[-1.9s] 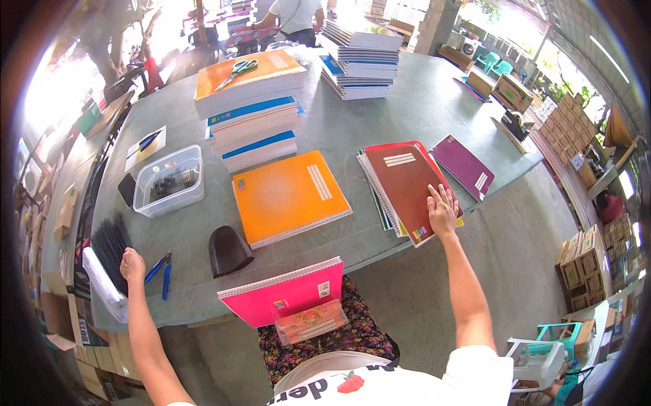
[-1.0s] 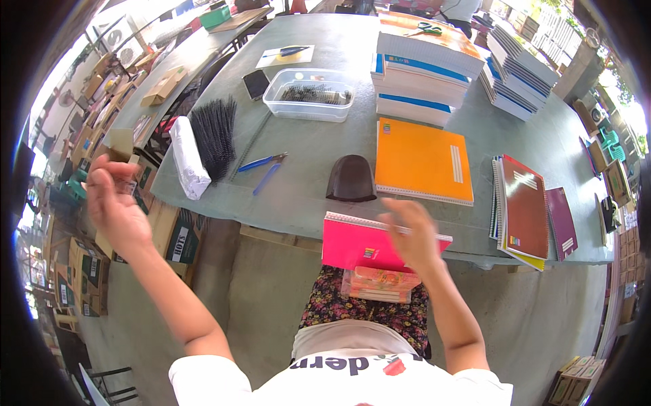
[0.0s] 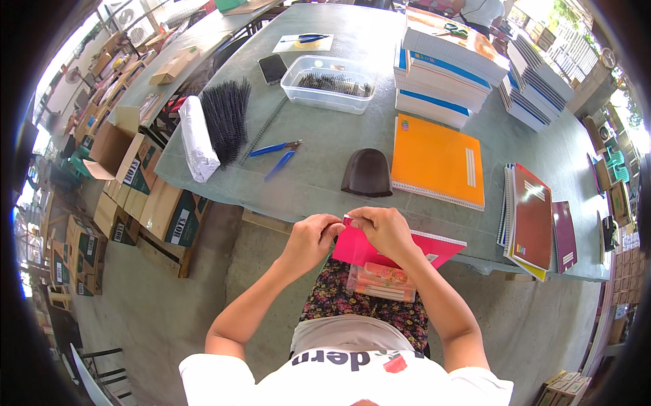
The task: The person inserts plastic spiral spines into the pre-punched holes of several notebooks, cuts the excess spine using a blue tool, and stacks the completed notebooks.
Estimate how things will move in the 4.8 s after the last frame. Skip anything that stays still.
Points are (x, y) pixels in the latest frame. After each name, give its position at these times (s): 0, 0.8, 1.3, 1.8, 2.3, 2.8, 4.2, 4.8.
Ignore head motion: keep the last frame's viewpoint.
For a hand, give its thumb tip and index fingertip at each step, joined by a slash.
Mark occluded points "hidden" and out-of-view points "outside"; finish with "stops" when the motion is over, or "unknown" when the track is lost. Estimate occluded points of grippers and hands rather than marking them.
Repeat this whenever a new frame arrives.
pink notebook: (395, 250) (394, 248) (394, 247) (396, 246) (387, 246) (389, 250) (381, 246) (391, 250)
dark rubber pad: (366, 173) (366, 173) (366, 173) (366, 173) (324, 196) (330, 213) (370, 256) (380, 227)
black spiral coil: (328, 229) (330, 209) (327, 213) (318, 211) hidden hidden (332, 211) (356, 217)
left hand: (341, 226)/(335, 221) (328, 211)/(326, 202) (338, 218)/(329, 211) (337, 186)/(333, 171) (329, 186)/(336, 166) (338, 230)/(348, 216) (370, 248)/(386, 236) (388, 254)/(402, 246)
right hand: (356, 221)/(351, 217) (347, 219)/(352, 207) (347, 223)/(348, 210) (346, 216)/(347, 209) (400, 235)/(407, 221) (404, 246)/(407, 241) (434, 248)/(433, 243) (439, 243)/(432, 242)

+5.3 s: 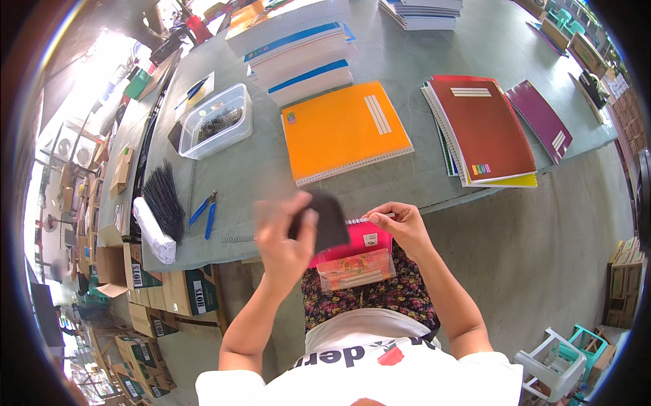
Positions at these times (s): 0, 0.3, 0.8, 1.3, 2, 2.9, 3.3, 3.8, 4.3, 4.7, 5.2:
pink notebook: (348, 242) (332, 243) (324, 245) (337, 244) (329, 248) (315, 247) (321, 247) (331, 241) (322, 240) (328, 242) (410, 117)
dark rubber pad: (324, 220) (353, 242) (259, 189) (265, 193) stops
blue-handled cutters: (206, 211) (206, 211) (206, 211) (206, 211) (206, 211) (256, 262) (260, 252) (261, 275) (246, 248) (171, 147) (208, 218)
black spiral coil: (290, 231) (300, 232) (309, 228) (318, 227) (310, 231) (320, 221) (325, 221) (330, 220) (344, 211) (332, 224) (427, 55)
left hand: (325, 226)/(326, 210) (343, 233)/(350, 218) (249, 184)/(244, 170) (355, 223)/(352, 219) (375, 224)/(370, 196) (262, 261)/(271, 256) (269, 257)/(273, 257) (267, 253)/(279, 266) (265, 267)/(265, 266) (197, 147)/(199, 145) (200, 206)/(192, 203)
right hand: (370, 217)/(366, 218) (385, 204)/(365, 220) (368, 226)/(361, 220) (379, 226)/(375, 218) (387, 225)/(387, 211) (267, 234)/(256, 225) (271, 237)/(258, 239) (274, 236)/(276, 230) (281, 218)/(284, 213) (276, 248)/(275, 238) (483, 116)/(484, 99)

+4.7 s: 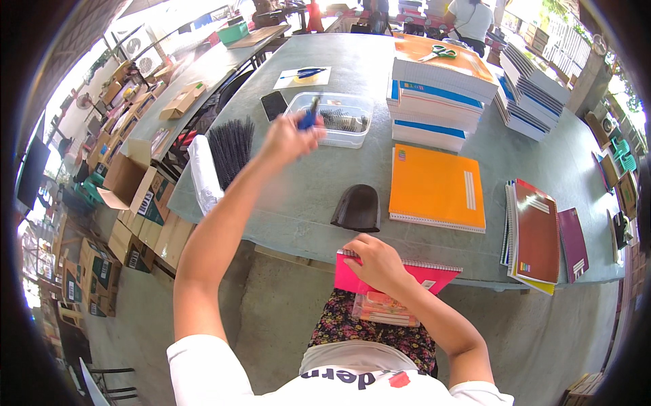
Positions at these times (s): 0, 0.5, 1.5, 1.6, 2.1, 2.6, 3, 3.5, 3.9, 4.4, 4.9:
pink notebook: (401, 276) (516, 212) (533, 229) stops
orange notebook: (436, 187) (436, 187) (433, 198) (436, 220) (443, 291) (405, 267) (412, 266) (405, 279) (394, 274) (396, 272) (389, 274)
blue-handled cutters: (308, 117) (281, 200) stops
black spiral coil: (407, 262) (542, 173) hidden hidden hidden hidden hidden hidden hidden hidden hidden
left hand: (322, 132)/(320, 130) (267, 182)/(257, 175) (233, 257)/(233, 254) (316, 298)/(315, 281) (389, 295)/(409, 288) (348, 260)/(352, 248) (365, 264)/(367, 249) (362, 278)/(357, 261) (363, 263)/(358, 256) (354, 277)/(335, 240) (339, 274)/(343, 254)
right hand: (346, 261)/(347, 252) (555, 230)/(560, 219) (446, 171)/(448, 167) (449, 188)/(450, 182) (462, 260)/(461, 247) (460, 309)/(460, 260) (445, 283)/(449, 272) (432, 293)/(440, 280) (398, 277)/(409, 256) (370, 255)/(371, 248) (366, 249)/(364, 243)

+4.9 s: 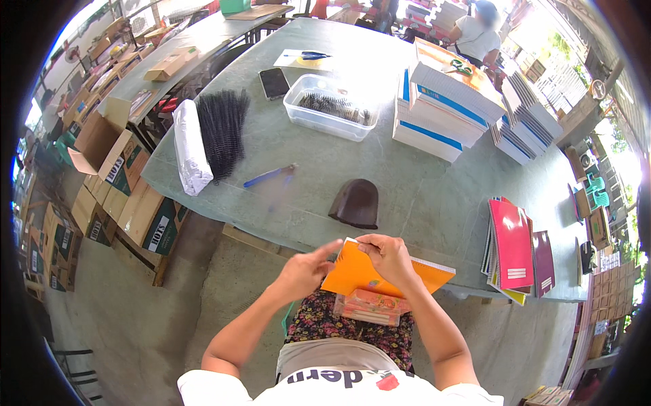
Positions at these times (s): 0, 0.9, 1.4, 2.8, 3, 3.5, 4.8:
dark rubber pad: (355, 204) (355, 204) (355, 204) (342, 277) (338, 289) (333, 305) (376, 279)
black spiral coil: hidden (282, 256) (328, 237) (314, 233) (330, 247) (328, 248) (337, 242)
left hand: (329, 269)/(334, 248) (334, 242)/(333, 234) (347, 210)/(338, 192) (327, 265)/(339, 253) (331, 266)/(343, 256) (334, 281)/(346, 271) (369, 265)/(381, 256)
right hand: (360, 246)/(357, 239) (344, 244)/(345, 240) (352, 240)/(352, 234) (368, 259)/(368, 255) (370, 259)/(367, 256) (367, 262)/(361, 250) (405, 272)/(406, 271)

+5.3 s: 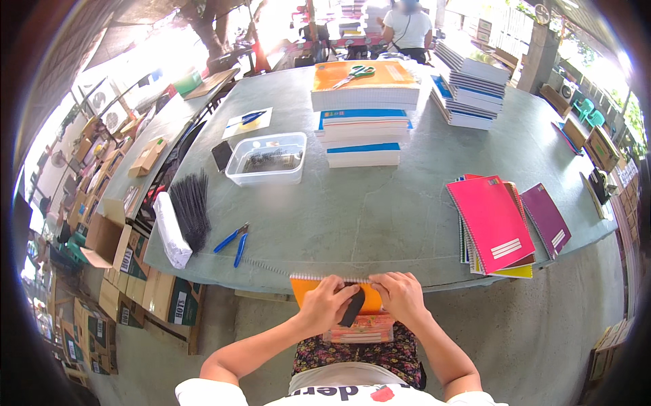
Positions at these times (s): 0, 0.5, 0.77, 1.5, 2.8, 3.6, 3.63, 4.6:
dark rubber pad: (352, 304) (363, 319) (372, 318) (385, 336) (341, 246) stops
blue-handled cutters: (236, 241) (236, 241) (236, 241) (236, 241) (236, 241) (237, 240) (234, 243) (288, 290)
black spiral coil: (300, 276) (322, 276) (330, 281) (344, 285) (340, 281) (353, 277) (352, 276) (361, 278)
left hand: (344, 294)/(351, 281) (356, 295)/(363, 285) (365, 294)/(372, 283) (387, 304)/(396, 293) (399, 297)/(405, 291) (232, 251)/(230, 241) (237, 250)/(234, 241) (291, 299)/(289, 296)
right hand: (374, 289)/(377, 285) (403, 285)/(396, 285) (403, 284)/(395, 286) (411, 279)/(387, 284) (396, 298)/(395, 294) (327, 280)/(326, 262) (321, 282)/(321, 267) (303, 280)/(294, 277)

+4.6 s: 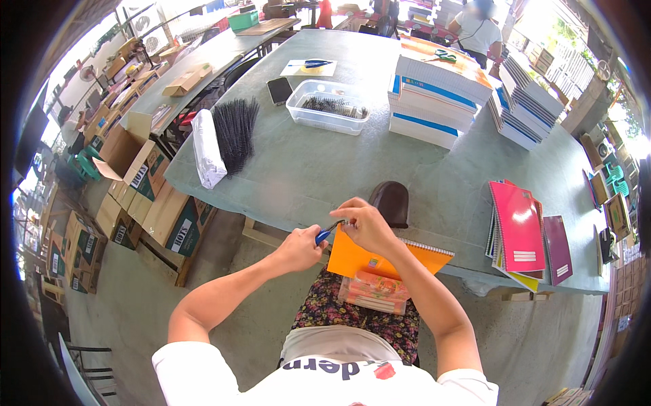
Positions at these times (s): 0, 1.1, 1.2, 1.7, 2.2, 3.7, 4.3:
pink notebook: (517, 225) (517, 225) (517, 225) (517, 225) (517, 225) (507, 202) (514, 201)
orange notebook: (384, 256) (393, 266) (438, 242) (510, 239) (508, 235) (499, 209) (506, 206)
purple notebook: (557, 250) (557, 250) (557, 250) (557, 250) (568, 200) (501, 227) (511, 217)
stack of notebooks with brown cover: (517, 239) (517, 239) (517, 239) (517, 239) (517, 239) (514, 188) (517, 189)
blue-handled cutters: (324, 234) (305, 105) (300, 137) (294, 164) stops
black spiral coil: (400, 240) (406, 251) (467, 215) hidden hidden hidden hidden
left hand: (323, 244)/(320, 242) (308, 113)/(300, 112) (304, 141)/(295, 135) (269, 153)/(263, 145) (447, 233)/(444, 225) (487, 207)/(469, 156) (486, 196)/(471, 155)
right hand: (343, 227)/(335, 222) (408, 256)/(407, 249) (474, 243)/(474, 233) (535, 266)/(536, 247) (556, 223)/(556, 226) (509, 251)/(527, 227) (535, 233)/(547, 214)

